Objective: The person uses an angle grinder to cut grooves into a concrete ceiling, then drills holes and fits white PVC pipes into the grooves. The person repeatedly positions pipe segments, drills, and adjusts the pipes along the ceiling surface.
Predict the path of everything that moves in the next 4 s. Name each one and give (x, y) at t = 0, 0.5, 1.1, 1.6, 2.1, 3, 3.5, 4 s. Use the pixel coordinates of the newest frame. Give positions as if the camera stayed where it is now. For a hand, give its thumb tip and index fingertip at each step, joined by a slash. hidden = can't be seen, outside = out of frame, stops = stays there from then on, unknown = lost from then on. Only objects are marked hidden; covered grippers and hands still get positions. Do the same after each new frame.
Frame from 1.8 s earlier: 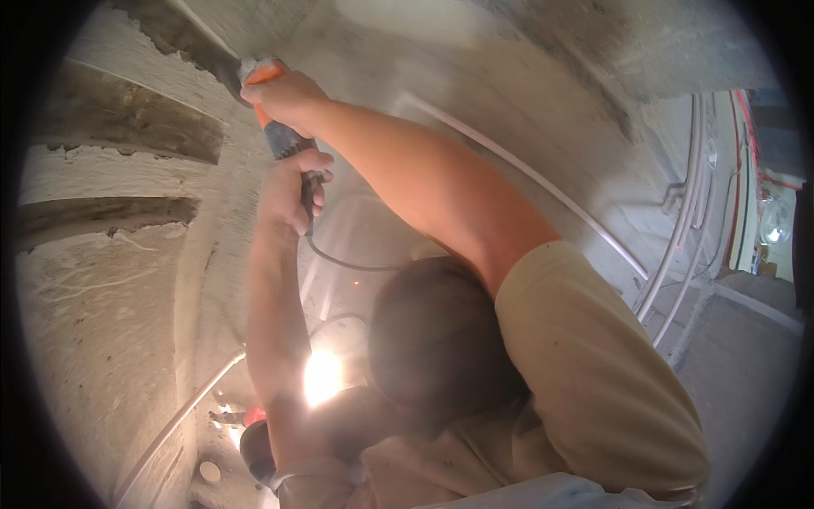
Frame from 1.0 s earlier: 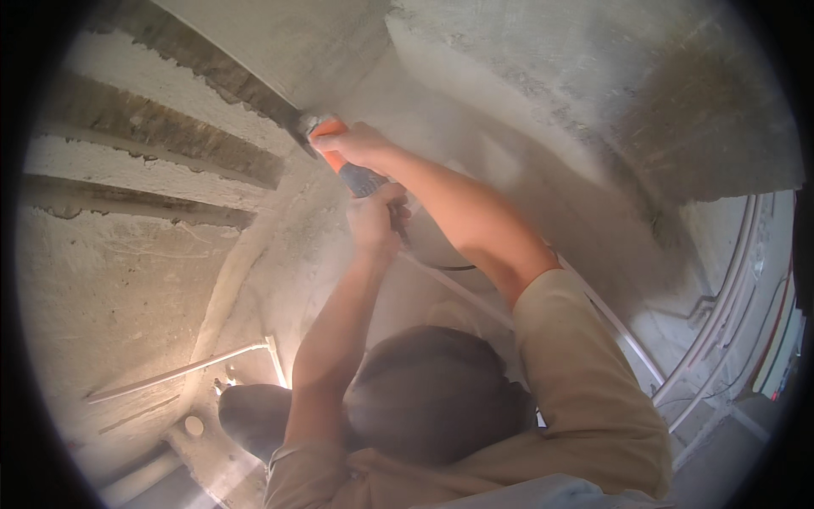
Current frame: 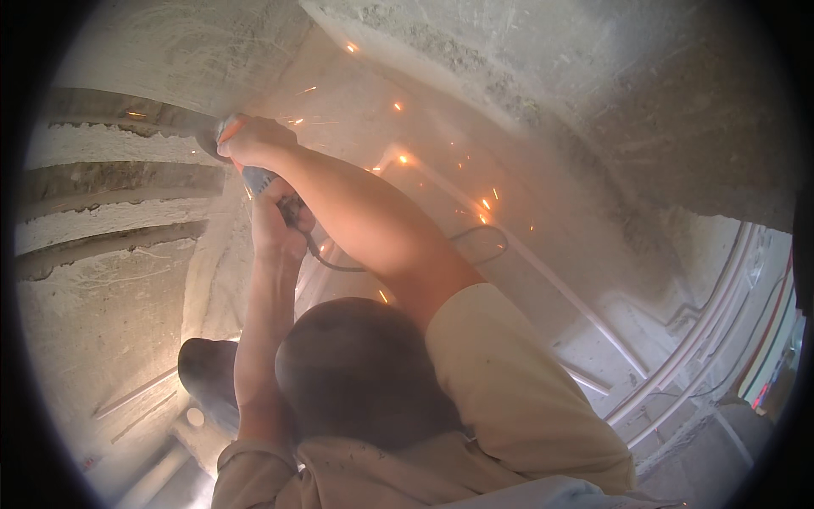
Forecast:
left hand: (289, 182)/(290, 181) (289, 193)/(290, 194) stops

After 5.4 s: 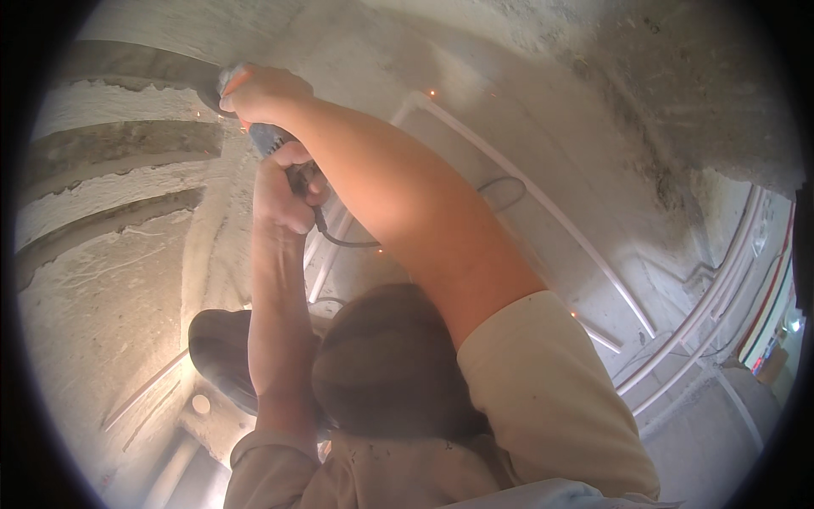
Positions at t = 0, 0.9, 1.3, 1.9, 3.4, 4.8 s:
orange and black angle grinder: (262, 132) (360, 115) (357, 144) (310, 216) (387, 245) hidden
left hand: (309, 148)/(308, 144) (379, 172)/(375, 139) (401, 202)/(390, 176) (356, 234)/(334, 237) (258, 352)/(250, 327) (277, 371)/(272, 371)
right hand: (232, 106)/(234, 98) (344, 77)/(346, 84) (406, 166)/(407, 161) (408, 217)/(408, 197) (369, 294)/(384, 241) (700, 23)/(703, 14)

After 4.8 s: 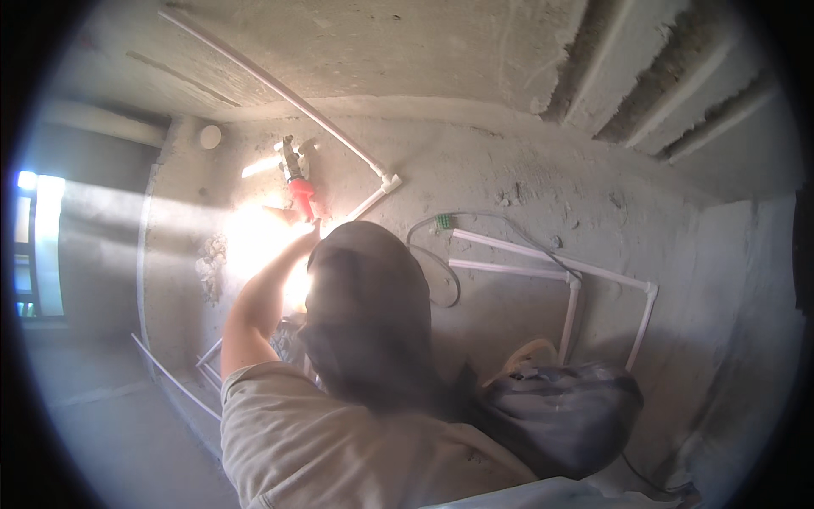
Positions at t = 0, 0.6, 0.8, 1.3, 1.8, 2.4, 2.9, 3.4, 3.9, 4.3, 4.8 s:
long white pipe assembly with tee fitting: (356, 150) (356, 150) (356, 150) (384, 144) (397, 147) hidden hidden (630, 104) (575, 114) (571, 99) (560, 92)
red pipe welding tool: (300, 188) (300, 188) (300, 188) (300, 188) (300, 191) (361, 253) (340, 252) (343, 226) stops
left hand: (326, 233)/(320, 225) (359, 254)/(356, 251) (359, 272)/(357, 270) (333, 263)/(328, 253) (311, 200)/(314, 204) (372, 279)/(370, 269) (352, 275)/(340, 254) (241, 233)/(279, 219) (300, 78)/(303, 84) (332, 100)/(339, 100) (341, 106)/(330, 103)
right hand: (746, 424)/(751, 423) (612, 276)/(602, 235) (389, 137)/(387, 107) (325, 97)/(336, 97) (348, 110)/(358, 116) unknown

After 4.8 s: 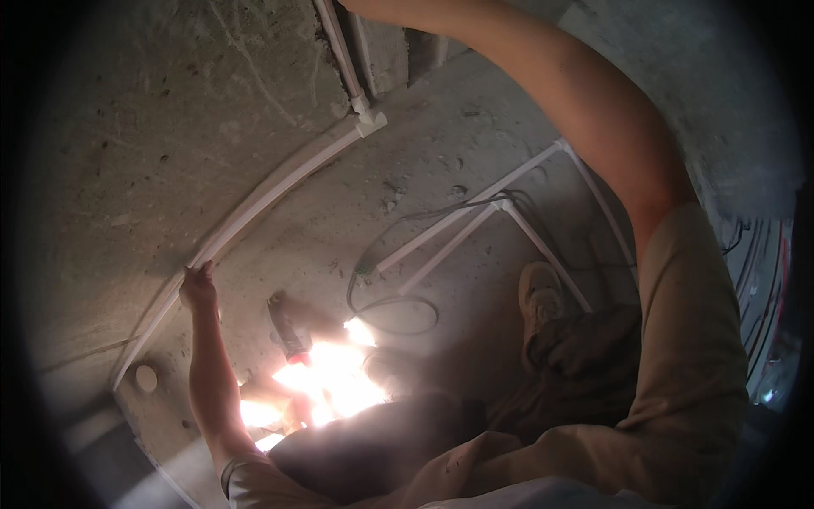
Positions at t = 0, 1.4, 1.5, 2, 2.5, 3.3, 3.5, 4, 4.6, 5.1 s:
long white pipe assembly with tee fitting: (350, 79) (339, 73) (337, 72) (334, 72) (350, 65) (367, 95) (347, 148) (199, 251) (186, 372) (198, 369)
left hand: (204, 262)/(195, 269) (243, 215)/(247, 215) (239, 212)/(247, 212) (320, 103)/(317, 78) (346, 15)/outside (354, 31)/outside (330, 66)/(325, 49) (86, 183)/(103, 192) (128, 361)/(138, 368) (168, 346)/(165, 367)
right hand: outside (361, 106)/(371, 118) (356, 101)/(369, 113) (357, 103)/(366, 115) (360, 120)/(357, 119) (363, 164)/(368, 154) (352, 215)/(355, 200) (319, 270)/(321, 263) (345, 272)/(344, 272) (376, 270)/(374, 263)

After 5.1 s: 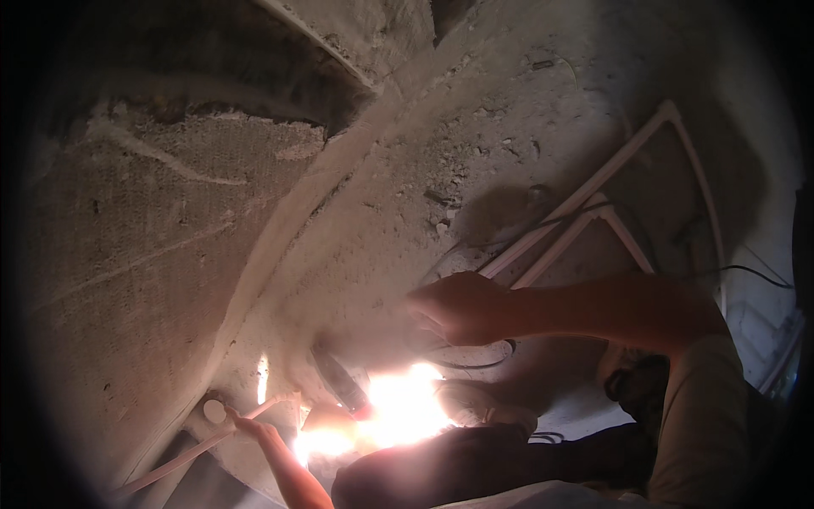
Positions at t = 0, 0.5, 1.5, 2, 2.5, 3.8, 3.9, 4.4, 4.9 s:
long white pipe assembly with tee fitting: (261, 410) (239, 440) stops
red pipe welding tool: (357, 406) (357, 406) (357, 406) (336, 349) (326, 404) stops
gray and orange rotary hammer drill: hidden hidden (426, 476) (426, 476) (426, 476) (367, 445) (366, 415) (514, 366) (495, 338)
left hand: (225, 404)/(229, 416) (357, 386)/(334, 384) (395, 428)/(382, 428) (373, 348)/(377, 345) (397, 417)/(389, 412) outside (365, 502)/(340, 475) (511, 385)/(457, 336) (491, 372)/(418, 353)
right hand: (435, 328)/(432, 318) (500, 252)/(479, 232) (611, 249)/(600, 221) (560, 252)/(542, 223) (555, 251)/(536, 226) (526, 316)/(510, 291) (503, 319)/(477, 283) (384, 385)/(314, 186) (429, 376)/(394, 259)

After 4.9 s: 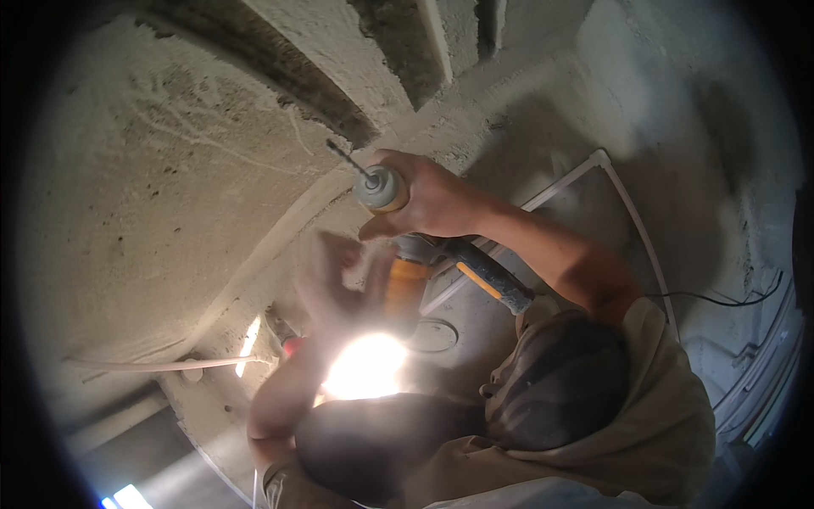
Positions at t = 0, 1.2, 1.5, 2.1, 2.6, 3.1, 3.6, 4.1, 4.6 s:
gray and orange rotary hammer drill: (410, 248) (518, 270) (491, 278) (498, 295) (508, 284) (505, 277) (468, 270) (451, 273) (425, 286)
left hand: (401, 255)/(368, 235) (426, 309)/(439, 307) (439, 276)/(424, 255) (456, 303)/(442, 285) (468, 295)/(442, 281) (451, 273)/(440, 262) (433, 268)/(421, 247) (413, 256)/(414, 258) (392, 269)/(399, 265)
right hand: (368, 241)/(367, 191) (573, 349)/(563, 307) (524, 356)/(530, 318) (525, 367)/(525, 331) (533, 352)/(535, 331) (520, 344)/(525, 325) (469, 346)/(481, 335) (443, 362)/(452, 340) (405, 380)/(413, 333)

